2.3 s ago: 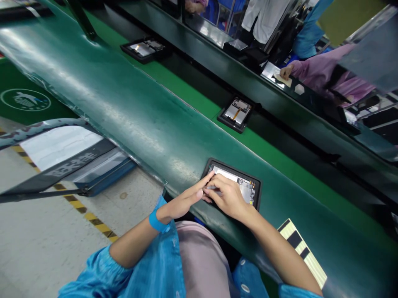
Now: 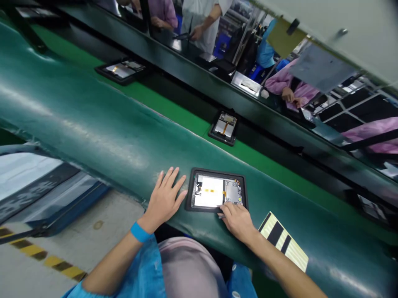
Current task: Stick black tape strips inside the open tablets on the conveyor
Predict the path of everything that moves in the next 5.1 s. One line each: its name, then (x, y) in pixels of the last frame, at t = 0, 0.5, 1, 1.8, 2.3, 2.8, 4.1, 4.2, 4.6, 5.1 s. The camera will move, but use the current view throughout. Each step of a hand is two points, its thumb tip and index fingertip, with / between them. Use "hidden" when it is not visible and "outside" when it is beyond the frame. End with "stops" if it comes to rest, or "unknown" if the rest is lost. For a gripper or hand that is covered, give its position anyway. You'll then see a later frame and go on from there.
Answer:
open black tablet: (217, 192) (279, 166) (322, 171) stops
open black tablet: (225, 127) (225, 127) (236, 128) (233, 174) (223, 175) (226, 201) stops
left hand: (184, 190)/(186, 177) (180, 193)/(183, 181) (175, 193)/(181, 181) (175, 193)/(181, 182) (182, 183)/(184, 178) (195, 187)/(197, 187) (202, 191)/(204, 191) (201, 196)/(206, 192) (200, 203)/(209, 193) (203, 205)/(211, 195)
right hand: (222, 211)/(221, 208) (274, 178)/(277, 173) (233, 149)/(235, 144) (200, 202)/(202, 187) (232, 197)/(229, 194) (220, 226)/(220, 219) (205, 211)/(208, 194) stops

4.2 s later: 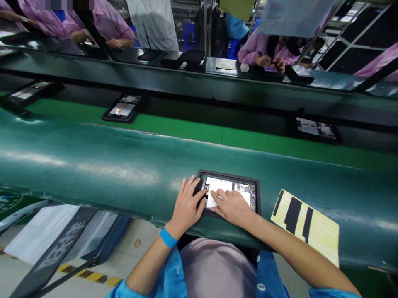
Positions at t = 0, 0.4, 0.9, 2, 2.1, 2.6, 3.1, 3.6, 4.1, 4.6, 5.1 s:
left hand: (202, 197)/(207, 191) (204, 203)/(211, 191) (207, 205)/(212, 192) stops
right hand: (211, 209)/(211, 192) (211, 209)/(211, 192) (212, 211)/(211, 194) (215, 207)/(211, 193) (215, 209)/(211, 193) (214, 207)/(210, 192) (214, 205)/(210, 192) (214, 204)/(209, 193) (215, 197)/(207, 192) (212, 189)/(209, 189) (210, 188)/(211, 190)

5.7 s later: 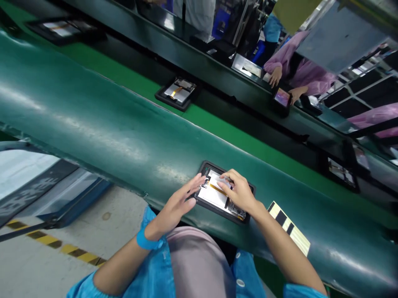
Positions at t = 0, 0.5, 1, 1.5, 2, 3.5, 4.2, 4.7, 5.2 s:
open black tablet: (225, 192) (225, 192) (225, 192) (225, 192) (225, 192) (225, 192) (225, 192) (223, 190) (260, 144)
left hand: (194, 199)/(200, 175) (177, 190)/(198, 168) (190, 206)/(208, 177) (189, 197)/(209, 175) (209, 196)/(213, 192) (203, 199)/(210, 186) (205, 197)/(209, 182) (190, 186)/(194, 173) (186, 186)/(190, 175)
right hand: (219, 182)/(219, 180) (208, 197)/(204, 194) (203, 197)/(203, 200) (206, 196)/(207, 200) (211, 190)/(211, 194) (209, 182)/(208, 184) (220, 183)/(219, 178) (220, 213)/(222, 212) (253, 159)/(257, 153)

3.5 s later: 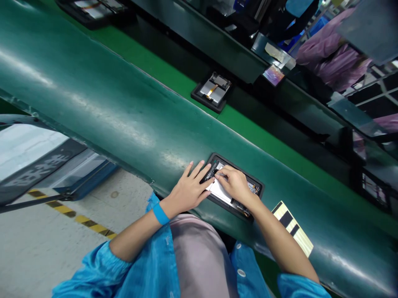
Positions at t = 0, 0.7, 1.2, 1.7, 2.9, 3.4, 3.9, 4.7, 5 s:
open black tablet: (233, 187) (233, 187) (232, 185) (279, 140) (334, 149) stops
open black tablet: (213, 90) (213, 90) (213, 90) (213, 90) (241, 104) (229, 141) (216, 181) (228, 180) (228, 180)
left hand: (209, 192)/(217, 179) (212, 190)/(217, 175) (197, 177)/(203, 164) (193, 177)/(198, 166) unknown
right hand: (217, 175)/(215, 177) (229, 178)/(227, 173) (225, 207)/(227, 206) (265, 155)/(269, 150) (231, 125)/(233, 121) unknown

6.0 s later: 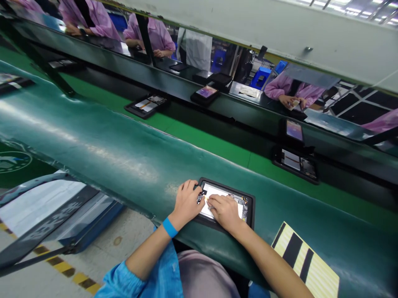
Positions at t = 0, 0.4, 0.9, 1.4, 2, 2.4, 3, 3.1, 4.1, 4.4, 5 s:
left hand: (201, 196)/(201, 195) (194, 199)/(199, 196) (199, 209)/(206, 199) stops
right hand: (209, 203)/(208, 203) (207, 209)/(204, 202) (208, 208)/(205, 200) (208, 210)/(205, 201) (208, 211)/(205, 201) (208, 211)/(205, 201) (207, 213)/(204, 201) (209, 210)/(204, 202) (207, 194)/(208, 197) stops

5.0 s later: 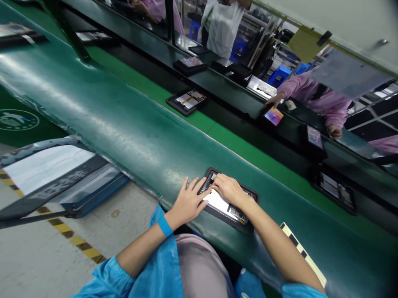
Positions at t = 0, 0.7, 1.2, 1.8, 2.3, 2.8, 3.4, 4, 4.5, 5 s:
open black tablet: (229, 199) (229, 199) (229, 199) (229, 199) (229, 199) (229, 199) (229, 199) (233, 187) (275, 147) (275, 147)
open black tablet: (188, 100) (188, 100) (188, 100) (188, 100) (188, 100) (188, 100) (188, 100) (188, 100) (188, 100) (229, 117)
left hand: (206, 200)/(212, 189) (204, 199)/(209, 194) (208, 199)/(214, 194) (200, 192)/(204, 184) (204, 199)/(209, 190) (207, 202)/(211, 188) (206, 200)/(212, 187) (193, 189)/(198, 177) (194, 185)/(198, 176) (221, 138)/(217, 132)
right hand: (212, 185)/(213, 187) (213, 192)/(213, 188) (213, 194)/(213, 196) (212, 188)/(212, 190) (213, 186)/(212, 187) (214, 185)/(214, 184) (219, 180)/(220, 176) (229, 203)/(229, 203) (239, 178)/(238, 174) (219, 214)/(217, 207)

